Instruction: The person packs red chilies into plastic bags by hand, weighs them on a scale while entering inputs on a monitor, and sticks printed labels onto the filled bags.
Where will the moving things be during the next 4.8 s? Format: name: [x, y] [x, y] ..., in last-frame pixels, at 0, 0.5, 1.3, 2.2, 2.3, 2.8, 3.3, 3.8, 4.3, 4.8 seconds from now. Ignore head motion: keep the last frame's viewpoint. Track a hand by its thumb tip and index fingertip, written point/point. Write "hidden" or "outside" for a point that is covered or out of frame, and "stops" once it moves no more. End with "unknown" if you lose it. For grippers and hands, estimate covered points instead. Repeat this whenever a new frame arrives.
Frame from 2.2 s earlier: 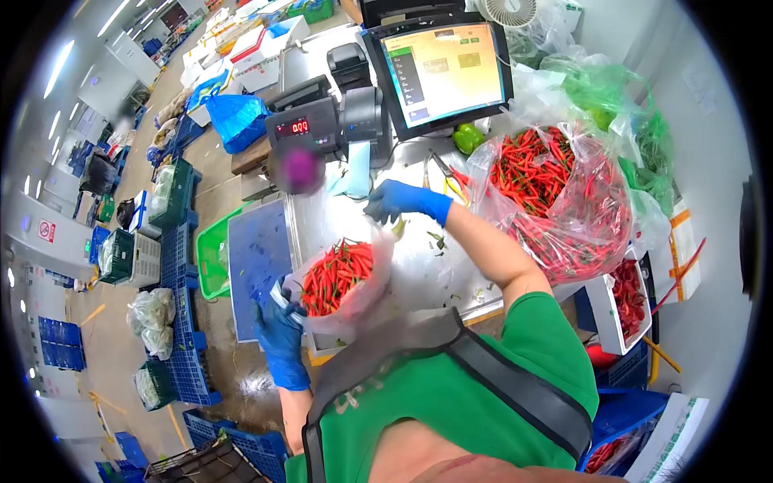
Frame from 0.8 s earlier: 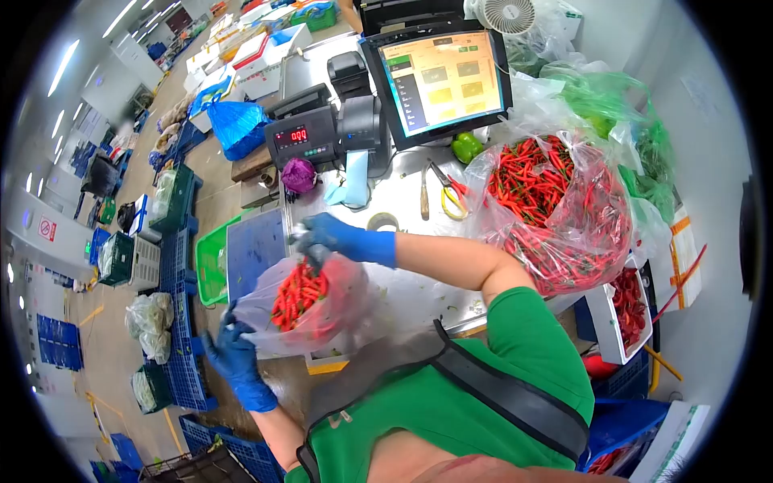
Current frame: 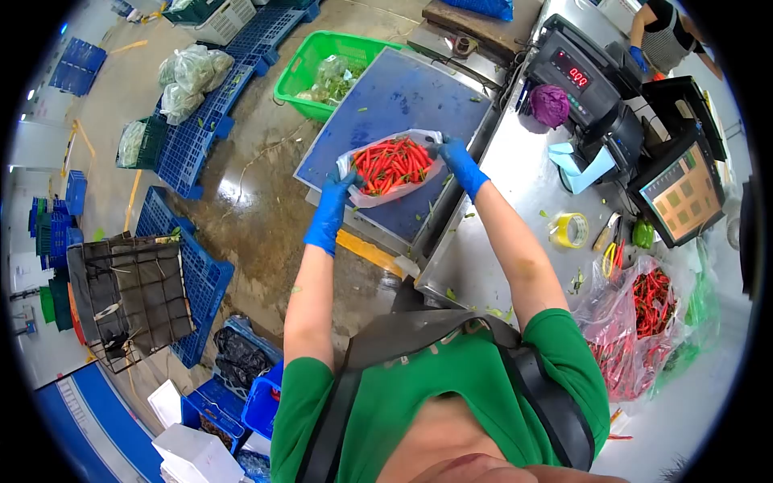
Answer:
thin translucent white plastic bag: hidden hidden hidden [533, 382] [530, 431] [452, 378] [362, 310] [336, 280] [379, 235] [389, 229]
left hand: [354, 173]/[353, 165] [343, 188]/[324, 178] [559, 305]/[562, 298] [518, 408]/[538, 391] [525, 446]/[541, 415] [420, 380]/[421, 359] [306, 342]/[289, 318] [316, 294]/[308, 275] [375, 180]/[374, 174] [369, 171]/[374, 175]
right hand: [426, 147]/[425, 138] [384, 181]/[376, 167] [542, 380]/[541, 379] [511, 399]/[510, 394] [517, 434]/[513, 434] [410, 413]/[402, 404] [414, 295]/[409, 289] [371, 165]/[365, 155] [372, 164]/[369, 160] [358, 160]/[356, 158]

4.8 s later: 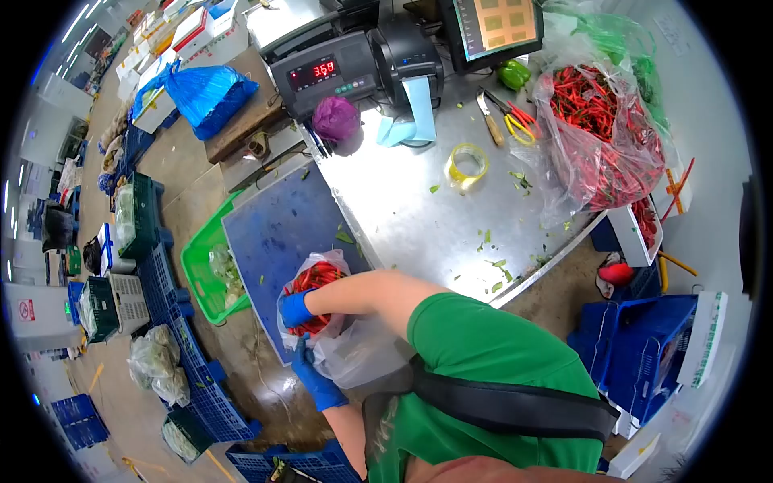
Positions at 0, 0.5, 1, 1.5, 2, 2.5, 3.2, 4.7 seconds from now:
thin translucent white plastic bag: [358, 353] [349, 355] [358, 379] [425, 370] [562, 169] [526, 185] [545, 150] [509, 209]
handful of red chilies: hidden [299, 308] [286, 285] [372, 182] [523, 201] [483, 208] [485, 231] [485, 231]
left hand: [301, 340]/[307, 338] [288, 352]/[291, 352] [342, 394]/[320, 380] [362, 388]/[336, 373] [593, 216]/[600, 195] [530, 242]/[515, 236] [588, 194]/[574, 172] [492, 258]/[465, 248]
right hand: [295, 324]/[292, 324] [299, 303]/[271, 305] [293, 297]/[267, 282] [407, 206]/[357, 169] [552, 195]/[521, 183] [529, 159]/[514, 168] [507, 40]/[491, 36] [510, 55]/[499, 50]

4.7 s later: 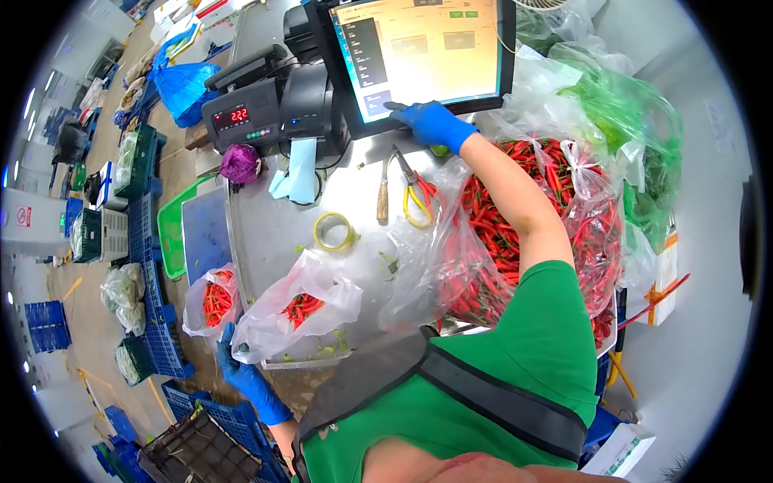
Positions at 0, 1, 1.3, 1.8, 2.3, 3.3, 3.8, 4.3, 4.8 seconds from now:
thin translucent white plastic bag: [300, 308] [292, 307] [297, 308] [296, 309] [299, 311] [296, 320] [288, 330] [310, 306] [292, 313]
left hand: [243, 343]/[227, 329] [237, 353]/[222, 333] [242, 358]/[227, 334] [243, 359]/[228, 336] [243, 360]/[229, 335] [238, 350]/[221, 322] [252, 383]/[210, 363] [258, 372]/[244, 344] [272, 376]/[276, 369]
right hand: [409, 124]/[396, 117] [412, 114]/[391, 108] [414, 108]/[398, 103] [412, 107]/[391, 100] [412, 150]/[404, 148] [407, 341]/[405, 318] [385, 315]/[394, 313] [279, 330]/[273, 320] [403, 419]/[404, 411]

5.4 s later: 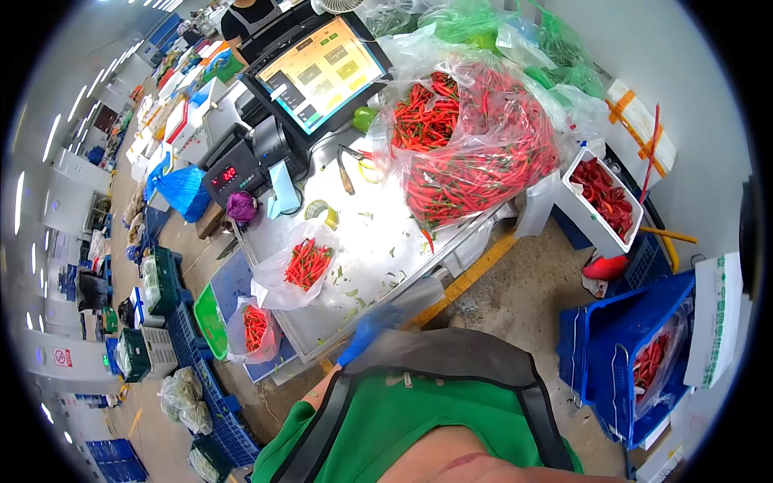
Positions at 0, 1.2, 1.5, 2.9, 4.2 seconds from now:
left hand: [394, 316]/[398, 309] [446, 291]/[444, 278] [424, 280]/[421, 266] [379, 230]/[356, 214] [377, 233]/[358, 213]
right hand: [510, 369]/[510, 367] [523, 344]/[523, 343] [517, 346]/[517, 344] [350, 159]/[344, 152] [330, 128]/[324, 127]

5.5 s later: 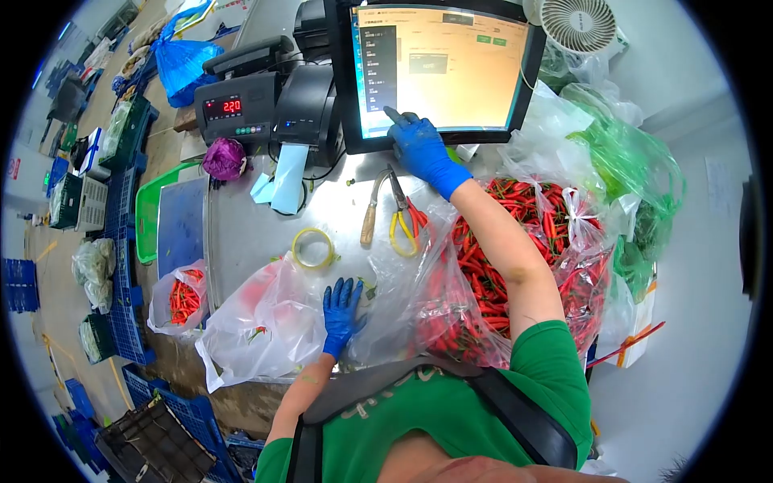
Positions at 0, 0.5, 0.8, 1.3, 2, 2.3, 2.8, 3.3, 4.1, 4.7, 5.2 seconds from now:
left hand: [365, 315]/[361, 284] [370, 314]/[356, 285] [370, 314]/[360, 290] [355, 337]/[356, 315] [272, 373]/[271, 364] [274, 373]/[270, 364] [278, 371]/[271, 364] [275, 359]/[275, 355] [272, 360]/[268, 353] [255, 389]/[258, 381] [245, 396]/[240, 385]
right hand: [401, 146]/[396, 137] [371, 162]/[365, 152] [341, 288]/[332, 289] [349, 297]/[345, 284] [341, 339]/[341, 316] [341, 339]/[341, 315] [342, 338]/[340, 315] [343, 340]/[342, 317] [468, 283]/[485, 247] [481, 270]/[485, 240] [486, 258]/[485, 250]

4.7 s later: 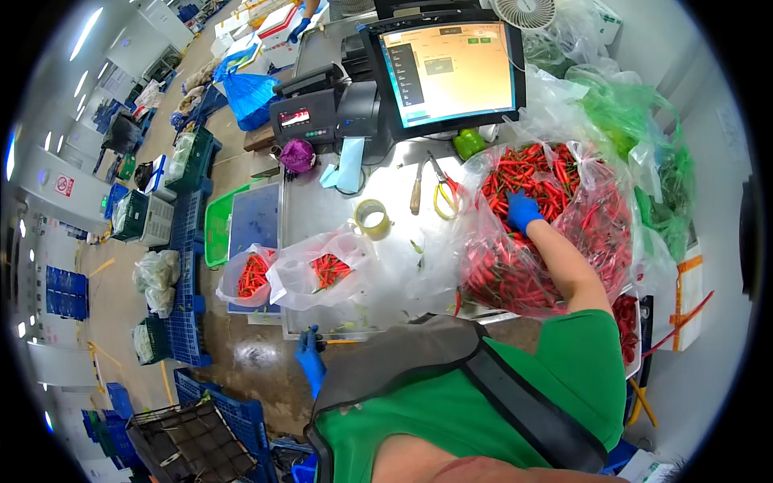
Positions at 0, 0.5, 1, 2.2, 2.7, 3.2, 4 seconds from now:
left hand: [310, 332]/[314, 327] [300, 331]/[297, 323] [301, 310]/[267, 302] [219, 289]/[221, 282] [151, 293]/[148, 291] [189, 290]/[184, 278] [103, 290]/[96, 288]
right hand: [510, 219]/[510, 194] [513, 209]/[512, 203] [521, 218]/[519, 200] [251, 292]/[244, 283] [253, 270]/[247, 279] [238, 287]/[240, 284] [241, 278]/[244, 276]

